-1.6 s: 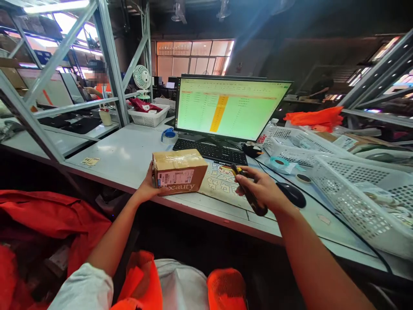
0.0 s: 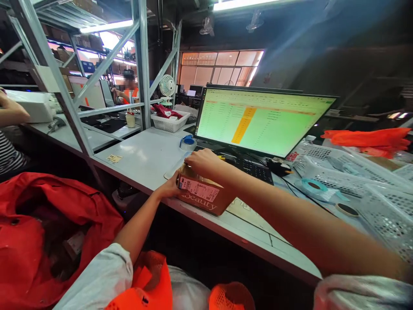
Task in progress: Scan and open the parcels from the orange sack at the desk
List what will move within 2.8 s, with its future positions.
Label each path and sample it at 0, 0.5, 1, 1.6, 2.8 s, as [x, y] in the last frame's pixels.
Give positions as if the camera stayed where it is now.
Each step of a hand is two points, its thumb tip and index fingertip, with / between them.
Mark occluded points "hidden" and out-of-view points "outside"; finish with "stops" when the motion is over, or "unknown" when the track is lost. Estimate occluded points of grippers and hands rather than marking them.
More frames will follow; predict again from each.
small cardboard box printed 'beauty': [204, 189] [207, 185] [211, 185] [208, 187] [211, 186]
yellow and black utility knife: [221, 158] [328, 213] [252, 199] [262, 207] [262, 207]
left hand: [190, 194]/[187, 170] [193, 187]/[183, 162] [221, 188]/[210, 176] [219, 190]/[208, 180] [210, 185]/[213, 185]
right hand: [192, 163]/[191, 167] [270, 200]/[263, 204] [242, 181]/[240, 180] [210, 175]/[207, 169] [213, 160]/[216, 169]

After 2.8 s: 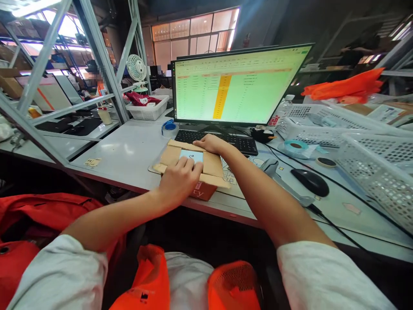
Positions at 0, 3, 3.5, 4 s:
white product box: [192, 158] hidden hidden [168, 155]

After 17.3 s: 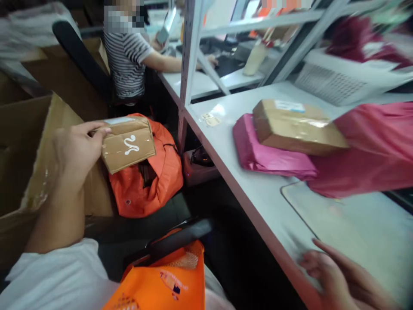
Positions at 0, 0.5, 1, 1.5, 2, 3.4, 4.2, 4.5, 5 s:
large cardboard box with swirl logo: [127, 143] hidden hidden outside outside hidden hidden hidden hidden
crumpled pink mailer bag: [371, 148] [371, 148] [371, 148] outside hidden hidden hidden hidden hidden

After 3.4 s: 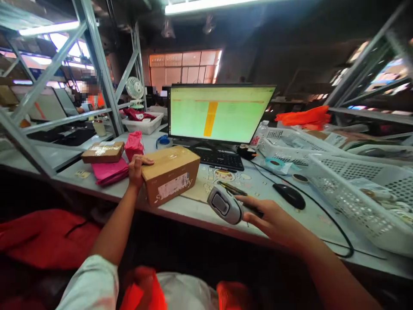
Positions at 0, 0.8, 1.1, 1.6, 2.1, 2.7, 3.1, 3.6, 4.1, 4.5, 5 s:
grey barcode scanner: [226, 204] [252, 186] [255, 182] stops
left hand: [137, 158]/[152, 166] [131, 155]/[150, 166] [148, 151]/[153, 152] [149, 155]/[151, 148] [149, 156]/[154, 149] [152, 155]/[156, 148] [152, 154]/[157, 149] [152, 155]/[157, 149] [151, 155]/[157, 148] [152, 155]/[157, 149] [154, 154]/[159, 147]
right hand: [238, 211]/[229, 199] [249, 185]/[266, 180] [242, 168]/[246, 162] [219, 168]/[224, 166] [217, 176]/[216, 174] [219, 169]/[220, 163] [214, 167]/[216, 166] [211, 166]/[215, 163] [216, 168]/[220, 160] [216, 168]/[220, 173] [222, 172]/[214, 170]

